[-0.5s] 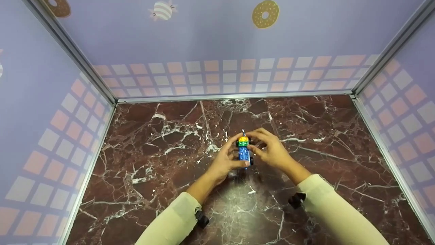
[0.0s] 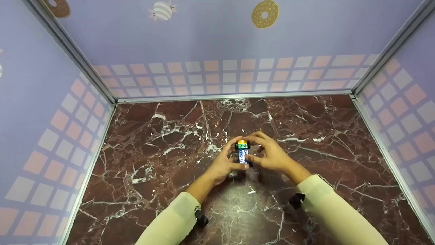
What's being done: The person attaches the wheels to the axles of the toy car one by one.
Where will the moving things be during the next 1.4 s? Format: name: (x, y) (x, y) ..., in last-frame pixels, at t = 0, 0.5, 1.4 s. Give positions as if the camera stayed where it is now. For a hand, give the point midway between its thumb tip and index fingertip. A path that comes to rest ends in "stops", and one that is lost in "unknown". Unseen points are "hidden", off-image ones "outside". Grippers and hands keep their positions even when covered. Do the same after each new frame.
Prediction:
right hand: (243, 145) (243, 153) (243, 157)

